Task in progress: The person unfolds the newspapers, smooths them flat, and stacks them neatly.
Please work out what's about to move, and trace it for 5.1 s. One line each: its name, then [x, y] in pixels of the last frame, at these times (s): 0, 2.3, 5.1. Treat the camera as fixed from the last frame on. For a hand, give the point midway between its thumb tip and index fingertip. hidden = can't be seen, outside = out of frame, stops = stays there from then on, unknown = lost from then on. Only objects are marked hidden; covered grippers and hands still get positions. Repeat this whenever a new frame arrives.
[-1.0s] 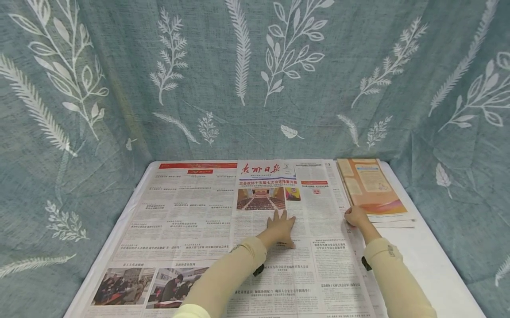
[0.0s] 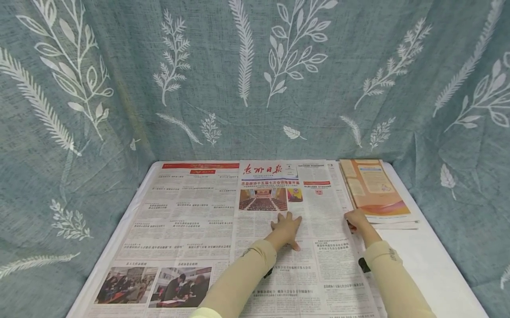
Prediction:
left hand: [290, 231] [317, 231] [263, 218]
right hand: [334, 217] [316, 209] [327, 217]

